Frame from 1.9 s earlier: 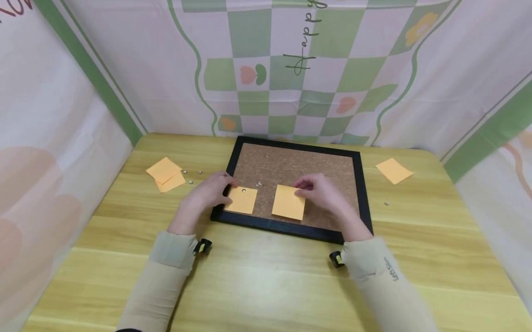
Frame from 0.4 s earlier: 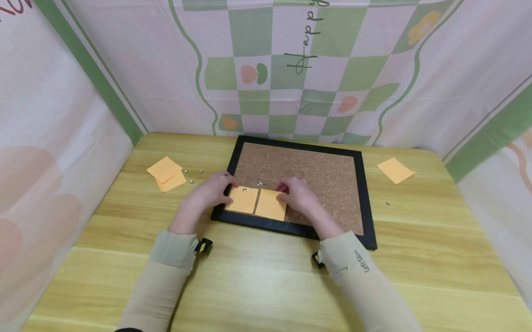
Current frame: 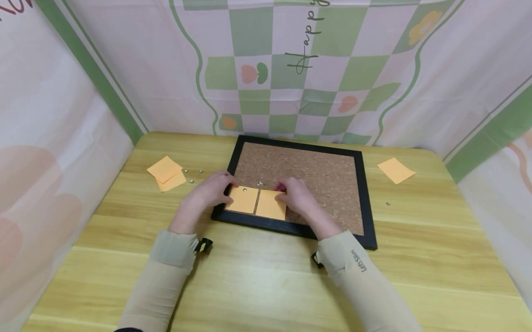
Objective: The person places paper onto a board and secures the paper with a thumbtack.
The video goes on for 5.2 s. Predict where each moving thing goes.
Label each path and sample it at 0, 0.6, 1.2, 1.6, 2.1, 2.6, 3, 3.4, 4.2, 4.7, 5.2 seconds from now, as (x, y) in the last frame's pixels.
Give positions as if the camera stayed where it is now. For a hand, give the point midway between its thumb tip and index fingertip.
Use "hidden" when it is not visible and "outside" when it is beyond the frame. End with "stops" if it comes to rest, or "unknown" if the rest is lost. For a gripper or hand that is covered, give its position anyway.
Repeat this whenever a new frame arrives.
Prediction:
right hand: (287, 194) (287, 195) (287, 194) (287, 194) (285, 194) (281, 196) (286, 204) (290, 209) stops

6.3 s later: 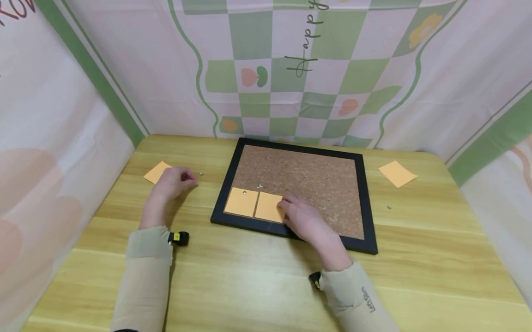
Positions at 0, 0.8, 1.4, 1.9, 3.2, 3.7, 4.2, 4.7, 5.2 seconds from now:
silver thumbtack: (197, 183) (210, 180) (224, 182) (233, 185) (261, 193) (272, 196) stops
left hand: (207, 183) (221, 179) (235, 182) (243, 186) (272, 195) (284, 196) stops

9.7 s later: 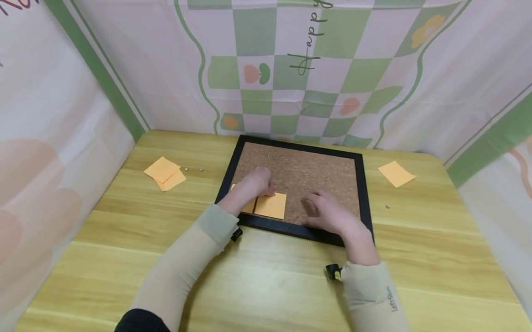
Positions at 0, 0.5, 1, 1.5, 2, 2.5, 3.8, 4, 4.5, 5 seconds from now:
left hand: (283, 193) (284, 193) (283, 195) (275, 187) (237, 165) (191, 158) (170, 169) (171, 171) (170, 170) (167, 162)
right hand: (313, 209) (355, 201) (364, 203) stops

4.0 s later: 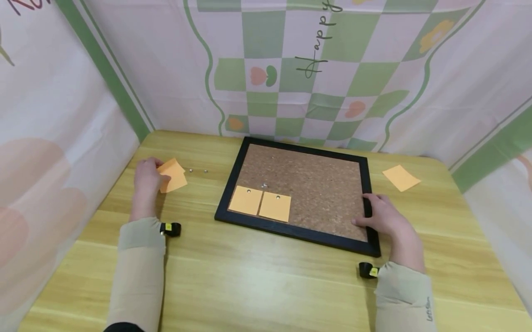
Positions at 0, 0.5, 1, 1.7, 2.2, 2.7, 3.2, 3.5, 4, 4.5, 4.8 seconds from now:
orange square paper: (170, 170) (171, 167) (171, 165) (176, 156) (200, 157) (227, 166) (245, 170) (250, 171) (252, 174) stops
left hand: (176, 172) (174, 170) (172, 163) (178, 150) (200, 149) (229, 154) (250, 157) (257, 159) (261, 164) stops

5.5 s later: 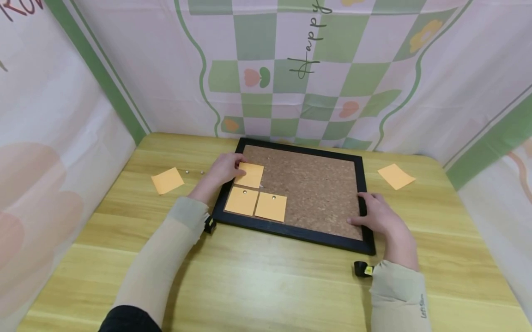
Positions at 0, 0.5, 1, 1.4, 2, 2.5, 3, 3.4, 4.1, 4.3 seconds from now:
right hand: (364, 205) (348, 198) (337, 197) (361, 195) (397, 202) (399, 208) (398, 208) (398, 208) (397, 204) (396, 201)

